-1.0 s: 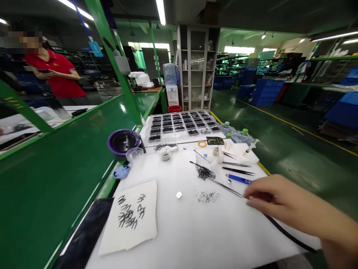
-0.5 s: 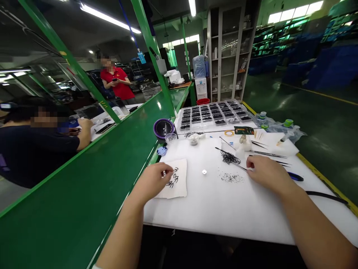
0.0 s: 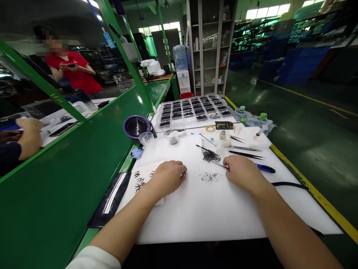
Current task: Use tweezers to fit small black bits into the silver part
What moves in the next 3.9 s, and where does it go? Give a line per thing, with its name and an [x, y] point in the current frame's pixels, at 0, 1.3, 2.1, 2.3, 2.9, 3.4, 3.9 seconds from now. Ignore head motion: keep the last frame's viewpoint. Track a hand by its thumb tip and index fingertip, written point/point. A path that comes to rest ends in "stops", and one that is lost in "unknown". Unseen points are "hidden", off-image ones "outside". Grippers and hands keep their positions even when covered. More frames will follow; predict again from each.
long silver tweezers: [223, 166] [203, 144] [192, 152] [192, 152] [193, 153] [190, 150] [186, 152]
small silver metal part: [184, 173] [199, 191] [200, 191] [200, 191] [200, 191] [194, 180] [194, 176]
left hand: [183, 175]/[186, 176] [194, 189]/[199, 192] [195, 190]/[196, 194] [195, 190]/[196, 195] [194, 190]/[196, 195] [191, 181]/[193, 180] [192, 178]/[192, 175]
right hand: [233, 170]/[227, 171] [216, 161]/[214, 159] [204, 169]/[202, 169] [203, 169]/[202, 169] [203, 170]/[202, 170] [204, 167]/[204, 166] [201, 173]/[200, 169]

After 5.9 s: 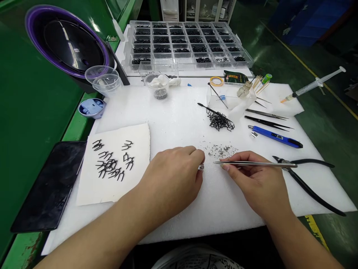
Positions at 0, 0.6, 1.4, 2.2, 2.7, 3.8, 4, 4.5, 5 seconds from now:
long silver tweezers: [253, 164] [253, 164] [257, 163] [254, 168] [254, 169] [259, 177] [259, 177] [259, 178] [259, 186]
small silver metal part: [201, 167] [201, 168] [198, 158] [199, 162] [199, 162] [204, 162] stops
left hand: [196, 167]/[199, 166] [195, 166]/[199, 167] [194, 161]/[196, 160] [195, 163]/[195, 163] [195, 163]/[196, 164] [202, 166]/[207, 160] [202, 166]/[206, 161] [200, 165]/[205, 161] [204, 162]/[210, 161]
right hand: [224, 164]/[226, 162] [223, 164]/[226, 162] [225, 162]/[226, 162] [225, 166]/[224, 163] [224, 166]/[224, 163] [224, 177]/[229, 167] [224, 177]/[229, 169] [223, 176]/[225, 169] [220, 175]/[221, 172]

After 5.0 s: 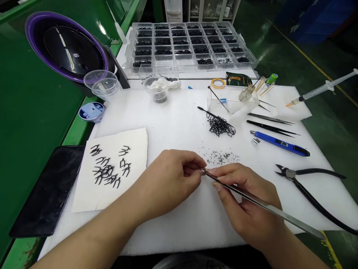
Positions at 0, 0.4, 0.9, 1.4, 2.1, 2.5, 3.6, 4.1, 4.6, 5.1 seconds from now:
long silver tweezers: [260, 203] [256, 203] [321, 183] [227, 136] [225, 138] [229, 136] [241, 151] [240, 151] [235, 159] [235, 167]
small silver metal part: [202, 172] [203, 172] [201, 167] [194, 160] [194, 162] [193, 159] stops
left hand: [202, 172]/[208, 170] [205, 170]/[210, 171] [202, 169]/[203, 166] [197, 161]/[197, 160] [191, 163]/[199, 162] [197, 164]/[196, 159] [198, 159]/[196, 158] [198, 159]/[196, 158] [193, 161]/[197, 156] [194, 158]/[196, 156]
right hand: [219, 186]/[219, 185] [219, 187]/[218, 186] [250, 169]/[263, 167] [206, 147]/[207, 147] [206, 148]/[207, 147] [208, 145]/[209, 145] [204, 160]/[206, 156] [204, 159]/[205, 156] [203, 163]/[201, 162] [205, 166]/[201, 166]

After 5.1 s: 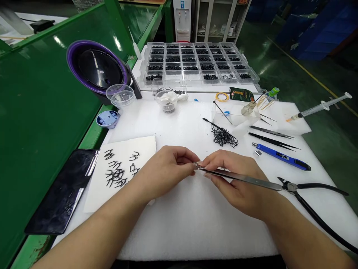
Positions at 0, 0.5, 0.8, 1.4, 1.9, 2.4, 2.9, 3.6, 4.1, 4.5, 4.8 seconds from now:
long silver tweezers: [238, 177] [238, 177] [238, 176] [238, 177] [255, 155] [237, 149] [231, 154] [231, 153] [247, 161] [242, 165] [246, 144]
right hand: [210, 175]/[206, 174] [211, 175]/[207, 174] [210, 173]/[206, 173] [211, 174]/[207, 174] [220, 158]/[221, 154] [216, 158]/[217, 156] [213, 161]/[211, 159] [211, 161]/[209, 160] [214, 165]/[212, 161] [212, 168]/[209, 164] [218, 149]/[220, 145]

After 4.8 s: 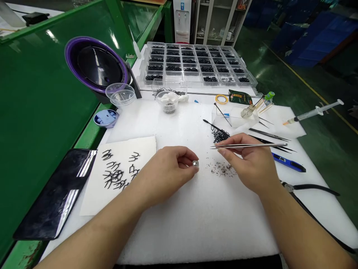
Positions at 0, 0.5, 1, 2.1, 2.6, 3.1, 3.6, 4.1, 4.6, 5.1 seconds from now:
long silver tweezers: [247, 146] [208, 124] [208, 128] [208, 129] [208, 129] [210, 129] [209, 129] [209, 128] [209, 129] [229, 144]
small silver metal part: [195, 163] [177, 144] [177, 143] [178, 144] [178, 144] stops
left hand: [200, 166]/[197, 163] [181, 146]/[179, 143] [181, 146]/[180, 144] [185, 147]/[181, 145] [182, 147]/[181, 145] [185, 148]/[182, 146] stops
right hand: [219, 150]/[222, 146] [193, 135]/[196, 133] [194, 138]/[196, 136] [194, 138]/[196, 136] [194, 138]/[196, 137] [195, 137]/[197, 136] [195, 137]/[197, 137] [195, 138]/[196, 136] [194, 137]/[195, 137] [199, 150]/[201, 146]

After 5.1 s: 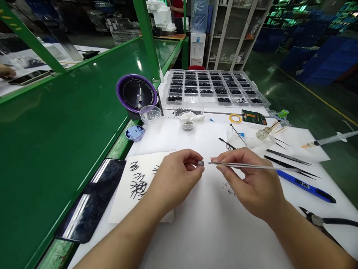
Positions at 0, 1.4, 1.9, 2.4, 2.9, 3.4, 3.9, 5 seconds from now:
long silver tweezers: [252, 166] [249, 171] [249, 175] [248, 181] [249, 184] [281, 158] [260, 167] [259, 167]
small silver metal part: [201, 163] [202, 165] [202, 166] [204, 166] [203, 167] [211, 176] [219, 188] [219, 185]
left hand: [206, 166]/[204, 164] [207, 168]/[205, 167] [206, 168]/[206, 166] [205, 166]/[206, 164] [207, 166]/[206, 165] [215, 175]/[213, 175] [224, 184]/[220, 185] [223, 181]/[219, 181]
right hand: [221, 168]/[224, 165] [216, 172]/[217, 169] [215, 173]/[215, 170] [218, 177]/[216, 175] [218, 178]/[217, 177] [241, 159]/[244, 155] [241, 173]/[241, 171] [241, 174]/[242, 176]

